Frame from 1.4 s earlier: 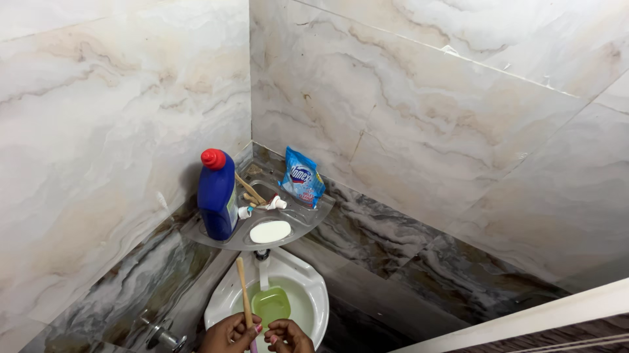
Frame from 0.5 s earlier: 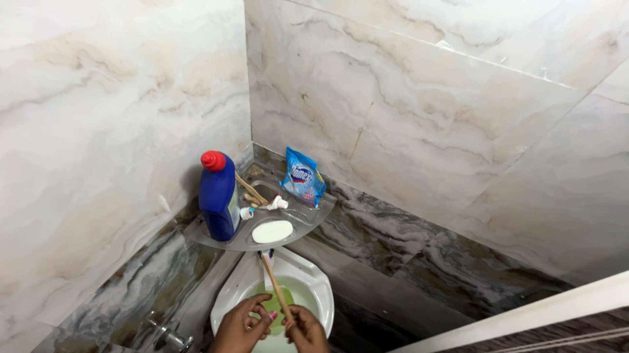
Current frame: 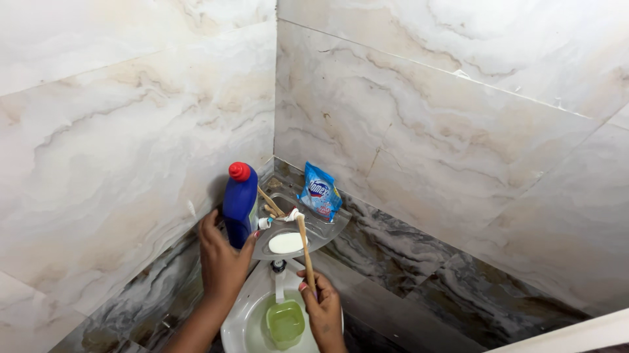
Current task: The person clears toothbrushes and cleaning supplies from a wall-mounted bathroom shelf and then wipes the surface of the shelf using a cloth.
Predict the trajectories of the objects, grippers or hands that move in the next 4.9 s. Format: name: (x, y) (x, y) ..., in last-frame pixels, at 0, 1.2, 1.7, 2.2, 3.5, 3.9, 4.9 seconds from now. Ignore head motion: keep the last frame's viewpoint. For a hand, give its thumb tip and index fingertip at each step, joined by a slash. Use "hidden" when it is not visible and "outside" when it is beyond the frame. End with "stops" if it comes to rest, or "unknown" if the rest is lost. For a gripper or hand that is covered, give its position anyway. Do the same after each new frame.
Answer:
bamboo toothbrush with pink bristles: (308, 261) (327, 178) (376, 216) (329, 314) hidden hidden (290, 310)
blue Domex powder packet: (319, 192) (314, 189) (342, 233) (314, 329) hidden hidden (242, 342)
left hand: (253, 234)/(213, 211) (247, 275)/(232, 256) (243, 298)/(236, 281) (248, 339)/(245, 324) outside outside/(217, 350) outside/(244, 329)
right hand: (300, 285)/(297, 275) (329, 197)/(334, 192) (370, 240)/(376, 240) (326, 328)/(329, 329) (274, 268)/(277, 263) (282, 283)/(285, 280) (269, 330)/(266, 330)

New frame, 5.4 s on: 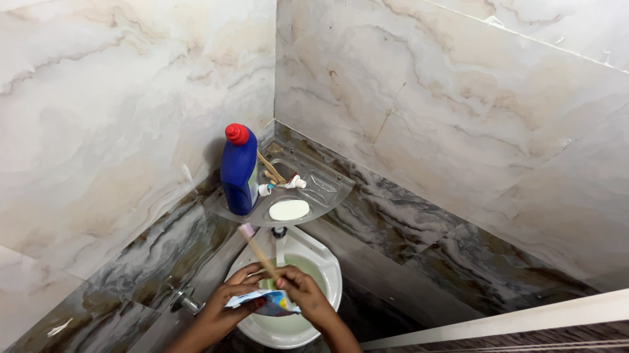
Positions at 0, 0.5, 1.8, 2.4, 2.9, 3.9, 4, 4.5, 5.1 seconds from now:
bamboo toothbrush with pink bristles: (265, 260) (230, 256) (235, 253) (233, 252) (262, 247) (258, 266) (253, 264) (225, 262) (209, 271)
blue Domex powder packet: (265, 302) (264, 279) (265, 277) (264, 273) (290, 282) (276, 306) (273, 302) (256, 293) (244, 299)
bunch of bamboo toothbrushes with blue bristles: (271, 170) (271, 170) (275, 153) (317, 137) (316, 214) (290, 259) (289, 257) (252, 252) (241, 259)
red and white toothpaste tube: (295, 182) (295, 182) (280, 172) (296, 160) (296, 247) (274, 282) (270, 279) (248, 273) (237, 280)
left hand: (260, 303)/(261, 287) (250, 287)/(256, 272) (246, 283)/(253, 268) (247, 281)/(255, 264) (269, 283)/(282, 267) (257, 307)/(273, 286) (255, 300)/(266, 285) (237, 298)/(244, 278) (224, 309)/(229, 288)
right hand: (277, 281)/(269, 279) (293, 202)/(304, 172) (270, 163)/(272, 155) (316, 137)/(314, 134) (317, 211)/(312, 209) (276, 266)/(274, 265) (273, 267)/(270, 263) (290, 212)/(283, 204) (267, 191)/(268, 175)

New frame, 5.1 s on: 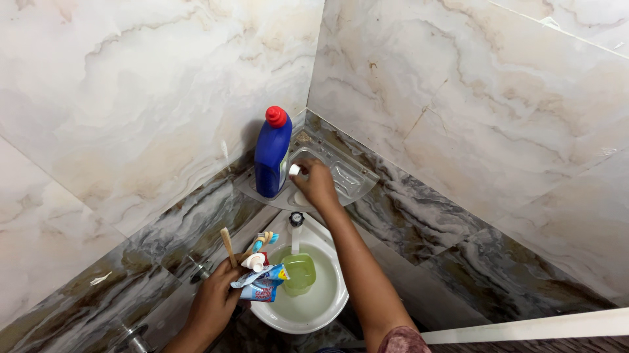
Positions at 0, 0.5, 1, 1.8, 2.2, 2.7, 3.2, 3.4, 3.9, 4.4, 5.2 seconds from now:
bamboo toothbrush with pink bristles: (230, 250) (230, 249) (221, 242) (195, 262) (180, 274) outside outside outside outside hidden hidden
blue Domex powder packet: (260, 282) (261, 281) (258, 273) (260, 276) (227, 304) outside outside outside outside outside outside
bunch of bamboo toothbrushes with blue bristles: (262, 242) (263, 241) (258, 231) (261, 233) (219, 261) outside outside outside outside hidden hidden
red and white toothpaste tube: (255, 263) (256, 262) (249, 252) (252, 258) (215, 284) outside outside outside outside hidden hidden
blue toilet cleaner bottle with red cap: (272, 154) (272, 154) (283, 145) (301, 157) (292, 189) (128, 278) outside hidden hidden hidden hidden
left hand: (241, 289)/(247, 270) (242, 287)/(251, 265) (237, 281)/(239, 261) (239, 285)/(243, 264) (206, 313)/(210, 286) outside outside outside outside outside unknown
right hand: (292, 178)/(296, 163) (287, 172)/(300, 145) (271, 178)/(303, 136) (283, 181)/(313, 144) (281, 222)/(288, 197) (167, 315)/(148, 255) outside unknown

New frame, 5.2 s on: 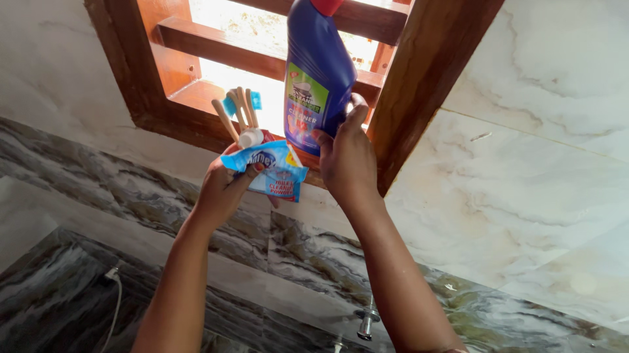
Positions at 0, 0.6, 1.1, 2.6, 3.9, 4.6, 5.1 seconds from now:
bamboo toothbrush with pink bristles: (227, 123) (244, 105) (224, 120) outside outside outside outside
blue Domex powder packet: (268, 170) (283, 151) (266, 167) outside outside outside outside
bunch of bamboo toothbrushes with blue bristles: (244, 109) (258, 83) (238, 99) outside outside outside outside
red and white toothpaste tube: (253, 140) (268, 116) (249, 132) outside outside outside outside
blue toilet cleaner bottle with red cap: (317, 80) (316, 78) (292, 100) outside hidden outside outside
left hand: (261, 166)/(263, 154) (279, 147)/(281, 147) (262, 162)/(265, 158) outside outside outside outside
right hand: (320, 130)/(356, 95) (315, 133)/(353, 102) (299, 156)/(319, 121) outside outside outside outside

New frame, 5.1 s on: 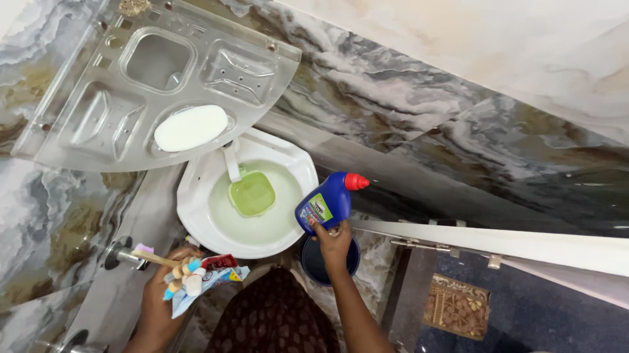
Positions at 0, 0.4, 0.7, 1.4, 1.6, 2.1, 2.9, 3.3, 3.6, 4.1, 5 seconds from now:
bamboo toothbrush with pink bristles: (157, 259) (164, 256) (171, 266) (173, 265) (176, 262) (187, 259) (259, 245) (262, 233) (253, 230) (225, 238) (203, 264)
blue Domex powder packet: (209, 284) (213, 283) (220, 291) (218, 289) (220, 286) (229, 284) (274, 280) (275, 267) (271, 261) (250, 265) (231, 287)
bunch of bamboo toothbrushes with blue bristles: (181, 276) (186, 274) (195, 282) (197, 279) (200, 277) (210, 274) (282, 263) (286, 233) (296, 229) (328, 205) (280, 216)
red and white toothpaste tube: (208, 269) (211, 268) (220, 276) (219, 273) (221, 268) (231, 267) (273, 270) (274, 252) (273, 245) (259, 195) (259, 198)
small tube with white cap: hidden hidden hidden (305, 206) (315, 203) (308, 179) (305, 174) stops
blue toilet cleaner bottle with red cap: (326, 202) (311, 197) (293, 182) (286, 181) stops
left hand: (201, 281)/(192, 252) (201, 277)/(195, 253) (205, 288)/(204, 266) (209, 286)/(207, 268) (211, 284)/(209, 265) (219, 282)/(219, 267) (261, 278)/(276, 260) (264, 269)/(271, 254) (260, 260)/(270, 244) (240, 269)/(247, 253) (226, 287)/(230, 271)
right hand: (314, 221)/(325, 211) (300, 211)/(313, 202) (283, 195)/(298, 191) (291, 204)/(307, 203) (309, 202)/(315, 199) (306, 186)/(306, 172) (279, 278)/(263, 232) (271, 240)/(267, 229) (290, 229)/(286, 227) (330, 204)/(327, 200) (270, 217)/(269, 213)

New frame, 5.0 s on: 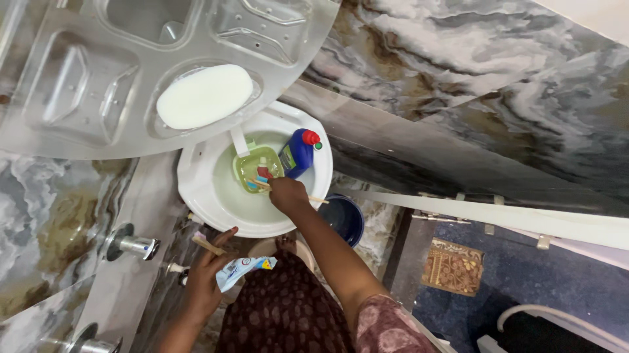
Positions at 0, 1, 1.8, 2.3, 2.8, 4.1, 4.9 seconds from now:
bamboo toothbrush with pink bristles: (210, 247) (186, 272) (199, 269) (200, 271) (207, 269) (306, 212) (308, 209)
blue Domex powder packet: (243, 271) (223, 289) (235, 288) (236, 292) (240, 291) (271, 283) (258, 282)
bunch of bamboo toothbrushes with blue bristles: (285, 191) (250, 231) (291, 219) (307, 186) (300, 185) stops
red and white toothpaste tube: (263, 173) (233, 222) (262, 199) stops
left hand: (237, 270)/(240, 254) (218, 291)/(219, 274) (230, 290)/(231, 271) (231, 294)/(231, 276) (234, 291)/(238, 273) (270, 284)/(270, 270) (258, 282)/(258, 266)
right hand: (274, 193)/(273, 188) (251, 238)/(250, 227) (297, 206)/(297, 200) (307, 182)/(311, 176) (321, 195)/(335, 174) (301, 239)/(296, 228) (293, 209)/(290, 206)

